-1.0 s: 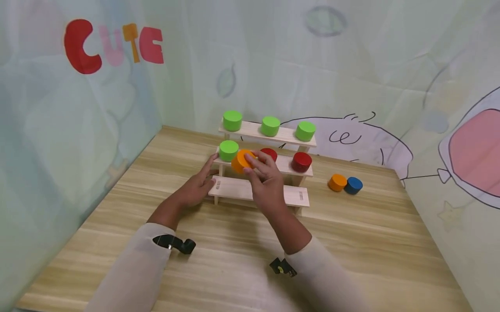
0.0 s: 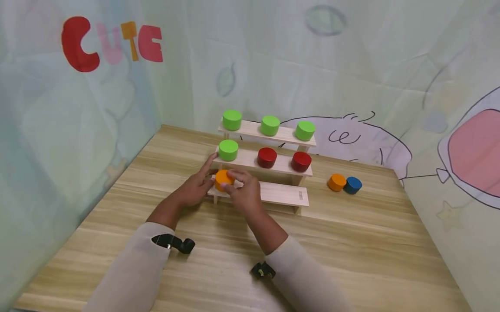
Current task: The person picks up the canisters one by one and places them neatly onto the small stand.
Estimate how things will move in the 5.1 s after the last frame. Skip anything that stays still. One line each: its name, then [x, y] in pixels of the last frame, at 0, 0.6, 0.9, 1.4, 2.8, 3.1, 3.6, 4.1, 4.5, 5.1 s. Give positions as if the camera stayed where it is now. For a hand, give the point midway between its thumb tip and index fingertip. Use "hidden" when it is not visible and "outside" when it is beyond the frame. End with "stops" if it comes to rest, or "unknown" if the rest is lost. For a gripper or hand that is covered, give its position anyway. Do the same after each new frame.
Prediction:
right hand: [216, 177] [215, 178] [216, 178] [218, 178] [257, 184] [274, 178] [301, 174] [323, 171] [328, 174] [327, 179]

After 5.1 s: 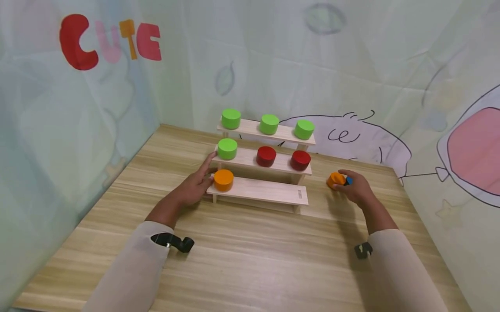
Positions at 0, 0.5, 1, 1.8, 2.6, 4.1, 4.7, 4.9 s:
orange round canister: [336, 180] [335, 180] [334, 180] [333, 180] [337, 174] [323, 156] [300, 159] [290, 162]
right hand: [326, 178] [325, 180] [324, 181] [323, 179] [327, 171] [313, 156] [294, 160] [284, 163]

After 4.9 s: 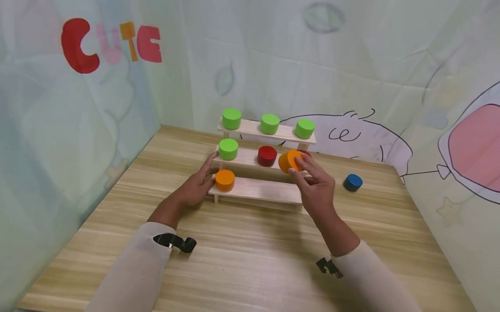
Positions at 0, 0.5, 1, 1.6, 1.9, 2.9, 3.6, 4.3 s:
orange round canister: [291, 162] [271, 170] [262, 181] stops
right hand: [284, 163] [264, 171] [254, 180] [253, 183] [253, 184] [253, 186] [279, 177] [330, 159]

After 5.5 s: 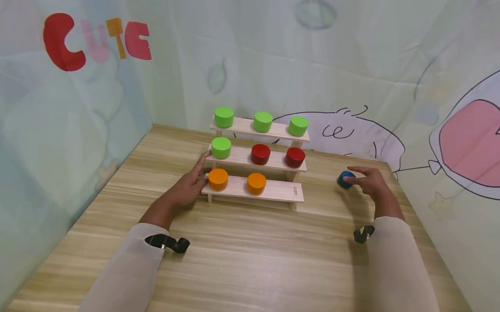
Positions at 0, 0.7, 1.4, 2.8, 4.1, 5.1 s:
blue round canister: [345, 179] [345, 179] [343, 179] [326, 167] [296, 180] [291, 188]
right hand: [335, 172] [335, 179] [335, 177] [318, 166] [289, 181] [285, 191]

